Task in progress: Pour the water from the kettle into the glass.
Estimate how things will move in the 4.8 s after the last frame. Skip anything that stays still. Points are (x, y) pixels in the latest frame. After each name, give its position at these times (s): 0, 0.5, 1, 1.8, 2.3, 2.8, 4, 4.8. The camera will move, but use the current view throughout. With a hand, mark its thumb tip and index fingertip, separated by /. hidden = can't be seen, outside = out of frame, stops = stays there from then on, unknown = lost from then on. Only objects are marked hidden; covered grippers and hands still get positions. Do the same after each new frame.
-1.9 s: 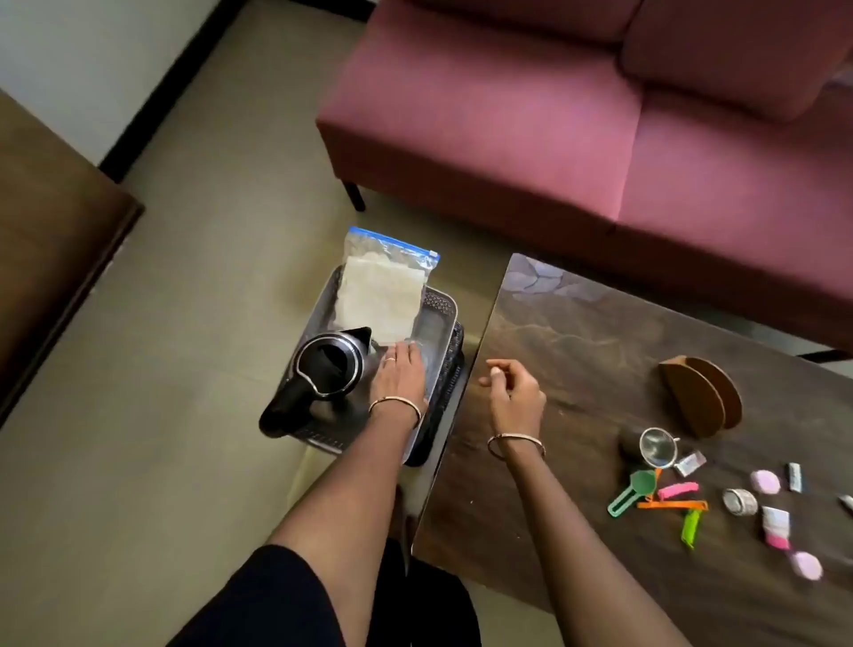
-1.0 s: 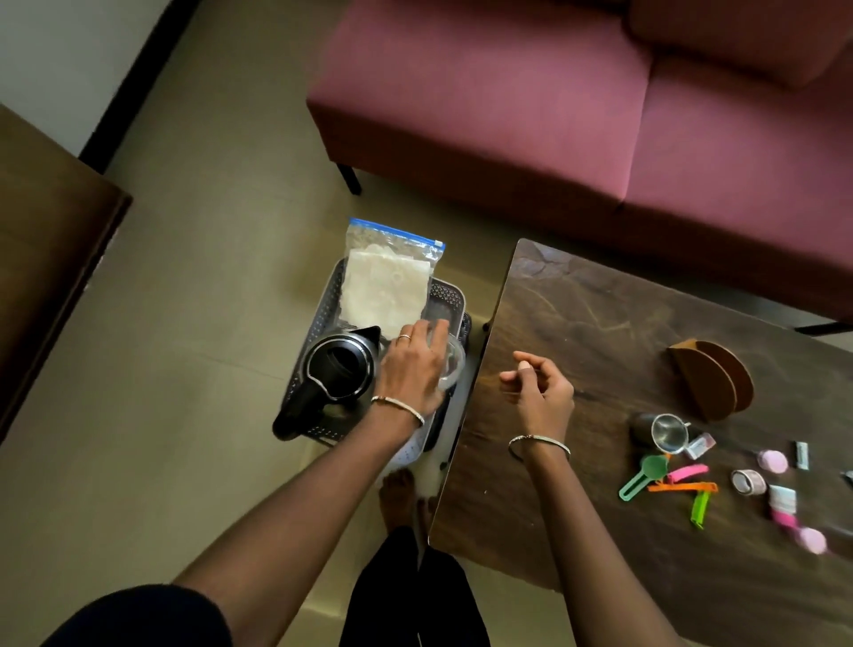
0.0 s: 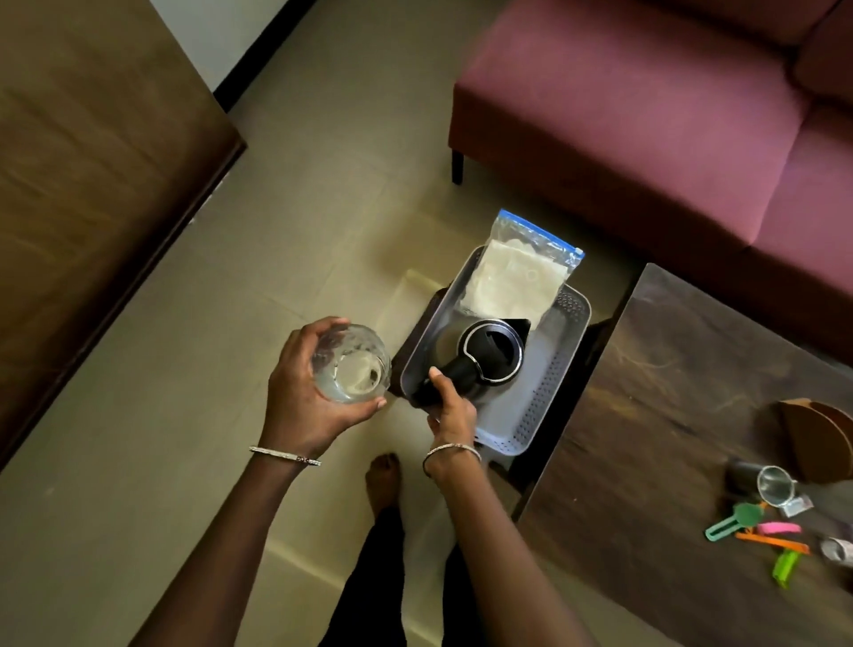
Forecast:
clear drinking glass: (352, 364) (371, 348) (455, 330) outside outside outside outside outside
steel kettle with black handle: (480, 358) (491, 358) (623, 389) hidden hidden hidden hidden hidden
left hand: (386, 406)/(347, 324) (390, 398)/(375, 312) (475, 396)/(454, 280) outside unknown
right hand: (428, 374)/(428, 381) (470, 379)/(469, 387) (663, 438)/(662, 470) unknown

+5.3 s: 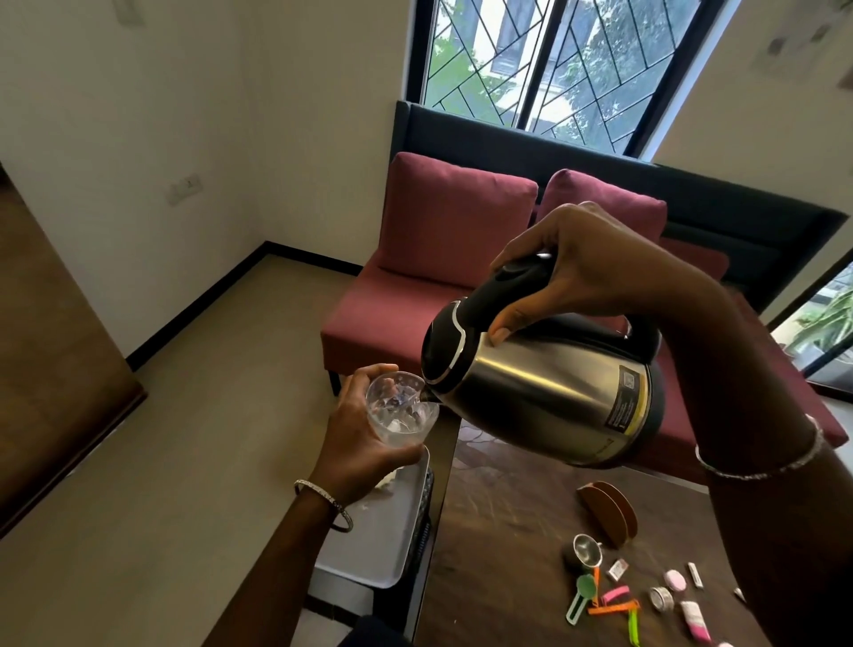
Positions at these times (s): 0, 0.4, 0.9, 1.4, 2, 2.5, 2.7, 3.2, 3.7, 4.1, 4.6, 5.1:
clear drinking glass: (401, 410) (401, 412) (403, 417) (403, 427) (404, 428) (405, 421) (406, 418) (404, 417) (404, 418) (403, 416) (405, 413) (404, 408)
steel kettle with black handle: (544, 376) (545, 380) (552, 388) (564, 402) (568, 403) (565, 394) (565, 391) (560, 389) (557, 388) (557, 385) (555, 381) (550, 371)
left hand: (426, 450)/(398, 371) (426, 452)/(398, 374) (426, 459)/(398, 379) (428, 467)/(399, 386) (428, 469)/(400, 389) (430, 462)/(400, 383) (431, 459)/(401, 380) (429, 458)/(400, 381) (429, 459)/(399, 382) (427, 458)/(398, 381) (429, 455)/(398, 378) (427, 448)/(399, 373)
right hand: (489, 330)/(482, 290) (489, 334)/(484, 293) (492, 340)/(486, 296) (501, 352)/(491, 306) (505, 352)/(495, 306) (500, 345)/(495, 303) (500, 343)/(494, 301) (495, 345)/(490, 300) (492, 349)/(488, 303) (491, 342)/(488, 300) (491, 339)/(487, 303) (487, 334)/(483, 297)

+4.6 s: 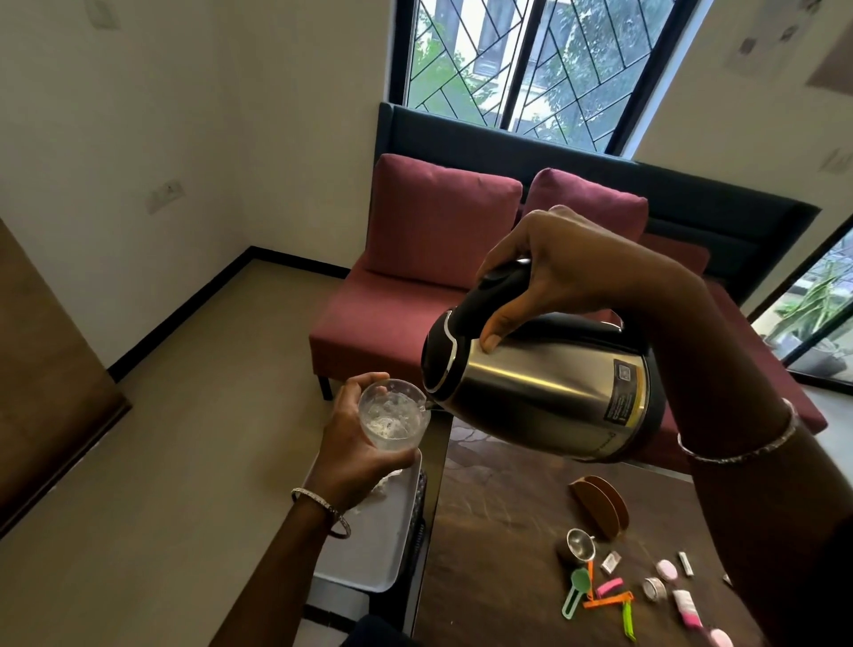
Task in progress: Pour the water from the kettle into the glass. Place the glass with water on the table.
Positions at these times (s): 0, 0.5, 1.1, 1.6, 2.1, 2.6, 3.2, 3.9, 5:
clear drinking glass: (395, 415) (393, 409) (379, 408) (306, 435) (263, 439) (265, 440) (244, 461) (250, 487) outside
steel kettle with black handle: (542, 378) (539, 372) (508, 383) (429, 446) (363, 489) (346, 497) (341, 508) (340, 521) (340, 521)
left hand: (420, 456)/(387, 380) (418, 449)/(388, 375) (409, 446)/(375, 378) (337, 477)/(300, 412) (290, 483)/(258, 432) (290, 479)/(260, 435) (270, 503)/(239, 456) (280, 529)/(247, 474) outside
right hand: (477, 337)/(473, 302) (474, 332)/(469, 295) (482, 330)/(480, 302) (430, 401)/(449, 391) (361, 461)/(381, 460) (339, 492)/(359, 487) (306, 512)/(312, 528) (298, 532)/(291, 540) outside

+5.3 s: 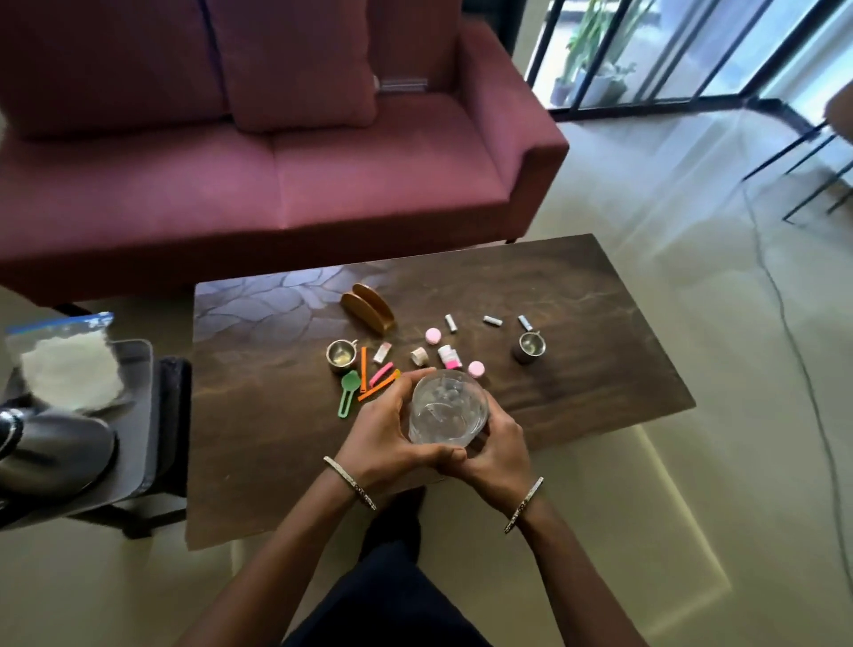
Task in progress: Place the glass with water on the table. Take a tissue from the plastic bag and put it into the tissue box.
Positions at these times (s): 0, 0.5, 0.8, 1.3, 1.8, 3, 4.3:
clear drinking glass: (446, 411) (504, 297) (486, 280) (451, 281) (445, 285) stops
left hand: (465, 454)/(442, 368) (517, 311)/(494, 270) (499, 288)/(473, 258) (463, 288)/(442, 265) (456, 290)/(435, 270) (352, 308)/(351, 301) outside
right hand: (424, 446)/(452, 381) (494, 300)/(507, 278) (474, 294)/(485, 263) (447, 292)/(451, 268) (442, 293)/(444, 270) (438, 311)/(431, 309) (87, 341)/(76, 341)

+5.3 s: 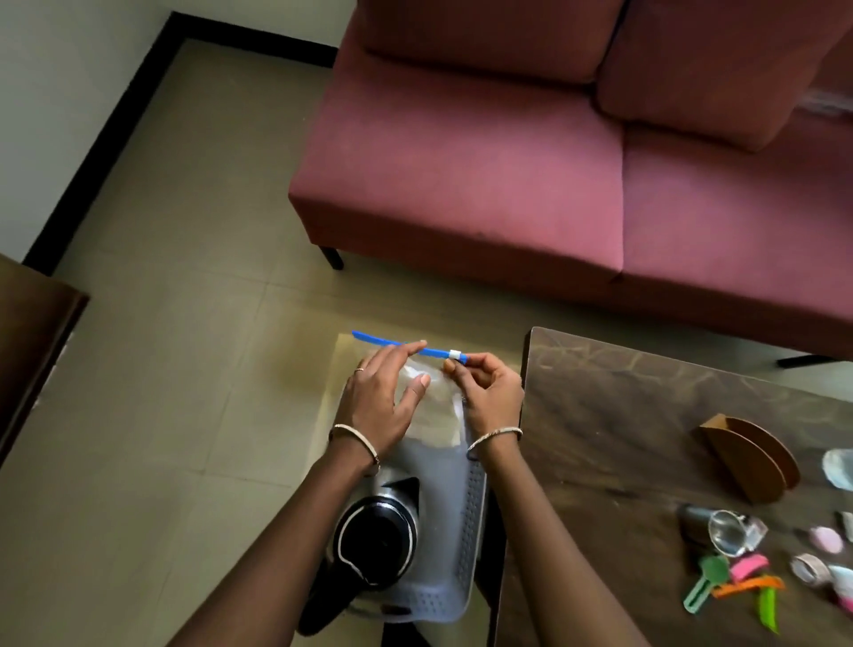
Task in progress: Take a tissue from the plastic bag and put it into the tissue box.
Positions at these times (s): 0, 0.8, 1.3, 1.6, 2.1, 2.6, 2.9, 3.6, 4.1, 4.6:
clear zip bag of tissues with blue seal: (421, 394) outside hidden hidden outside outside outside outside outside outside
left hand: (424, 374)/(423, 345) outside unknown
right hand: (448, 367)/(455, 364) outside unknown

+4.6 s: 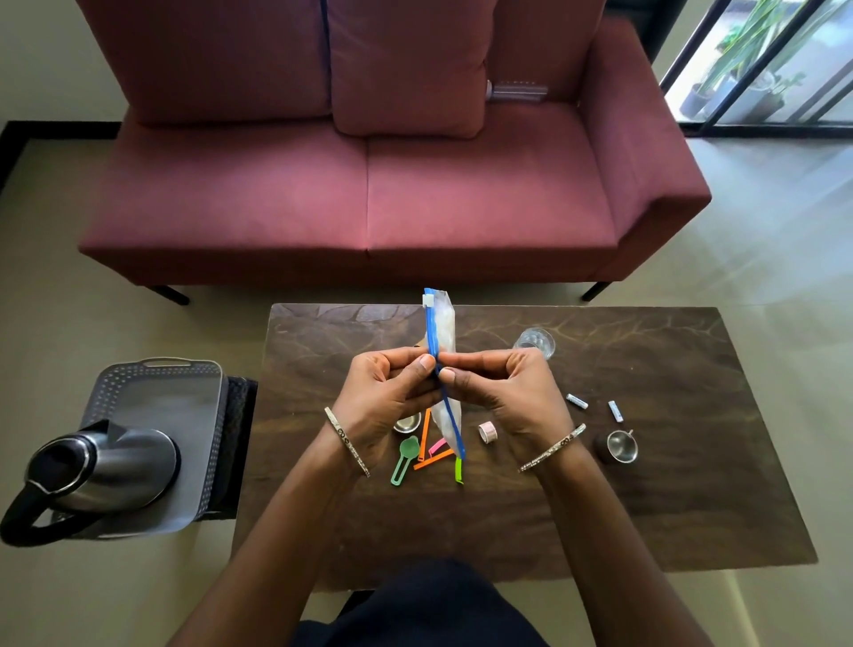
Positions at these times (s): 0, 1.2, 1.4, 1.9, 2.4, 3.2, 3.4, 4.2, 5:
clear zip bag of tissues with blue seal: (445, 374) (432, 377) (434, 373) (448, 363) (449, 354) (448, 340) (444, 343) (405, 357) (326, 420)
white tissue: hidden hidden hidden hidden hidden hidden (455, 344) (436, 346) (407, 333)
left hand: (431, 362)/(445, 356) (419, 365)/(424, 361) (426, 359)/(431, 354) (422, 340)/(416, 346) (436, 346)/(429, 360) (390, 352)/(396, 338) (384, 359)/(388, 341) (358, 391)/(369, 378) (310, 458)/(314, 443)
right hand: (448, 378)/(444, 360) (428, 371)/(443, 365) (435, 367)/(452, 367) (492, 356)/(474, 346) (449, 370)/(462, 337) (514, 361)/(518, 327) (514, 345)/(500, 340) (474, 315)/(481, 317) (447, 303)/(440, 311)

